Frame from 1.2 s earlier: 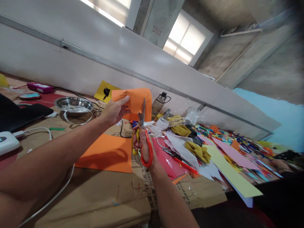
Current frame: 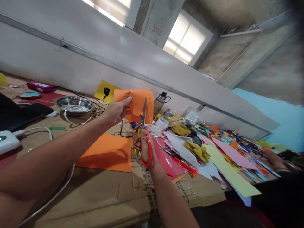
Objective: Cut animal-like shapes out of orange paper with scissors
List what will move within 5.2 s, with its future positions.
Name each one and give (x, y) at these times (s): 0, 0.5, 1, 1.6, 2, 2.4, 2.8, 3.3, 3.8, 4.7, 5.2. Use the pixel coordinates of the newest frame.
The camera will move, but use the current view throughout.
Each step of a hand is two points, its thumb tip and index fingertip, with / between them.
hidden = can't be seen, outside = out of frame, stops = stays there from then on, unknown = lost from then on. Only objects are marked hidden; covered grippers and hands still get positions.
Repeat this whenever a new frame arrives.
orange paper with drawn animal outline: (136, 103) (137, 104) (137, 104) (131, 99) (131, 97) (131, 97) (131, 98) stops
left hand: (134, 97)/(134, 95) (135, 99)/(136, 95) (133, 97)/(136, 96) (125, 94)/(127, 91) (125, 92)/(127, 88) (127, 92)/(129, 88) (126, 93)/(128, 89) (128, 93)/(129, 90) (127, 95)/(130, 90) (128, 96)/(130, 91) (129, 99)/(130, 94)

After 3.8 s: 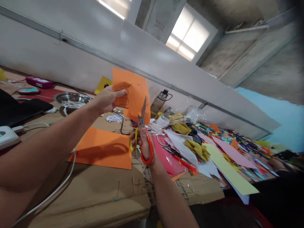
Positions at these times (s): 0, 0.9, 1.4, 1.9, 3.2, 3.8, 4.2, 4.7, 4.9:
orange paper with drawn animal outline: (133, 94) (133, 94) (133, 96) (133, 97) (137, 100) stops
left hand: (128, 91)/(131, 87) (129, 93)/(131, 88) (129, 96)/(131, 91) (129, 94)/(132, 91) (131, 98)/(133, 93) (130, 96)/(132, 90) (132, 96)/(134, 91) (129, 92)/(133, 91) (125, 86)/(130, 87)

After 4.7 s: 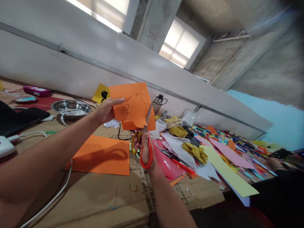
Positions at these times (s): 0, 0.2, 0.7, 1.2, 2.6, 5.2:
orange paper with drawn animal outline: (133, 106) (131, 106) (132, 106) (133, 107) (135, 109) (134, 121)
scissors with red and yellow handles: (144, 132) (144, 132) (145, 132) (146, 132) (147, 134) (141, 143)
left hand: (125, 98)/(129, 97) (121, 93)/(126, 94) (124, 97)/(126, 93) (124, 97)/(126, 94) (123, 101)/(126, 97) (132, 127)/(137, 123)
right hand: (145, 132)/(137, 132) (144, 133)/(136, 134) (143, 133)/(136, 133) (144, 133)/(137, 133) (139, 135)/(139, 135) (138, 133)/(137, 136)

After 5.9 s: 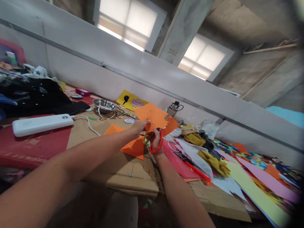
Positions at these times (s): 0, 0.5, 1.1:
orange paper with drawn animal outline: (154, 118) (151, 119) (141, 113)
scissors with red and yellow handles: (156, 136) (152, 134) (148, 131)
left hand: (152, 121)/(150, 121) (148, 122)/(147, 121) (139, 117)/(140, 114)

